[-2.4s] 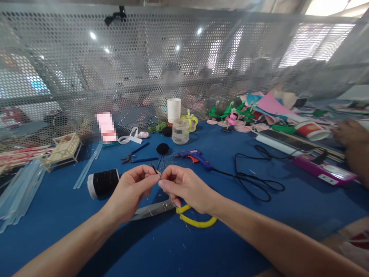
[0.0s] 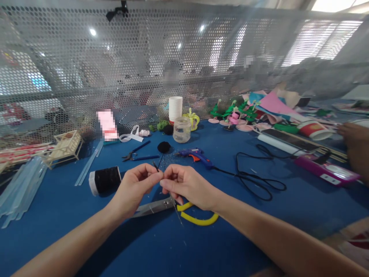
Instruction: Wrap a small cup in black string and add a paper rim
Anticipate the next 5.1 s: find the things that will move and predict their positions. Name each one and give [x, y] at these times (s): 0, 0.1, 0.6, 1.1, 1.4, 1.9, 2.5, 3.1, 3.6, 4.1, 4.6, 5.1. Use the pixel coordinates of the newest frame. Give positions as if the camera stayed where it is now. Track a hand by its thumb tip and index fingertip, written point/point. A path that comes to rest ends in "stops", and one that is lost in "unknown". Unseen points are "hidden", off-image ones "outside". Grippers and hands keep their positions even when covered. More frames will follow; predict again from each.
thin twisted wire with black-wrapped tip: [168, 192] [167, 192] [167, 191] [167, 188] [167, 188] [166, 188] [164, 177] [155, 191] [145, 191] [142, 192] [145, 176] [145, 171]
left hand: [164, 173]/[157, 178] [164, 173]/[157, 178] [165, 174]/[157, 180] [162, 172]/[159, 176] [163, 171]/[156, 175] [161, 171]/[154, 179] [162, 159]/[154, 167] [154, 170]/[146, 180] [146, 173]/[141, 181] [147, 170]/[137, 176] [143, 153]/[136, 163] [140, 147]/[135, 154]
right hand: [159, 182]/[166, 183] [159, 183]/[165, 184] [160, 182]/[164, 185] [158, 180]/[165, 181] [159, 178]/[164, 181] [156, 180]/[163, 182] [154, 169]/[161, 173] [144, 181]/[154, 187] [134, 184]/[145, 189] [150, 158]/[149, 159] [142, 156]/[147, 165] [135, 154]/[142, 157]

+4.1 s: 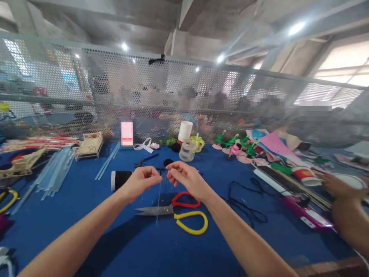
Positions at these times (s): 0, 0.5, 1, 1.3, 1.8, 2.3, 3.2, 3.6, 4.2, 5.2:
thin twisted wire with black-wrapped tip: [159, 192] [161, 182] [162, 178] [162, 176] [163, 177] stops
left hand: [165, 178]/[157, 181] [162, 165]/[156, 171] [161, 160]/[156, 164] [162, 160]/[159, 163] stops
right hand: [169, 170]/[166, 170] [163, 167]/[163, 174] [158, 165]/[160, 167] [158, 165]/[162, 167] [156, 167]/[162, 169] [160, 165]/[163, 168] stops

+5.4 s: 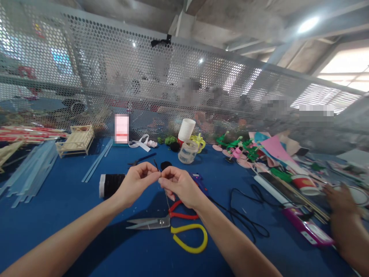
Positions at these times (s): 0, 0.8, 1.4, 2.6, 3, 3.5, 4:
thin twisted wire with black-wrapped tip: [164, 189] [165, 189] [165, 189] [165, 190] [165, 190] [165, 190] [161, 209]
left hand: [161, 172]/[156, 176] [162, 171]/[157, 175] [163, 172]/[156, 177] [163, 174]/[157, 178] [163, 173]/[159, 174] [163, 175]/[156, 180] [169, 194]/[160, 195]
right hand: [157, 179]/[162, 180] [158, 178]/[163, 179] [159, 180]/[164, 180] [158, 182]/[160, 183] [159, 180]/[163, 180] [159, 180]/[161, 178] [164, 190]/[164, 186]

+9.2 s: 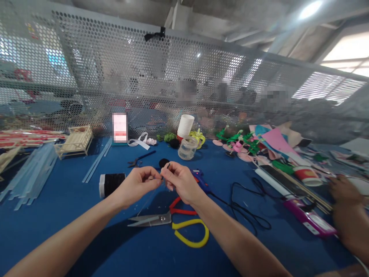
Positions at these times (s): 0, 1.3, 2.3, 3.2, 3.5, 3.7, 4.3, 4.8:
thin twisted wire with black-wrapped tip: [154, 190] [155, 189] [159, 193] [160, 196] [160, 194] [161, 194] [156, 191] [159, 193]

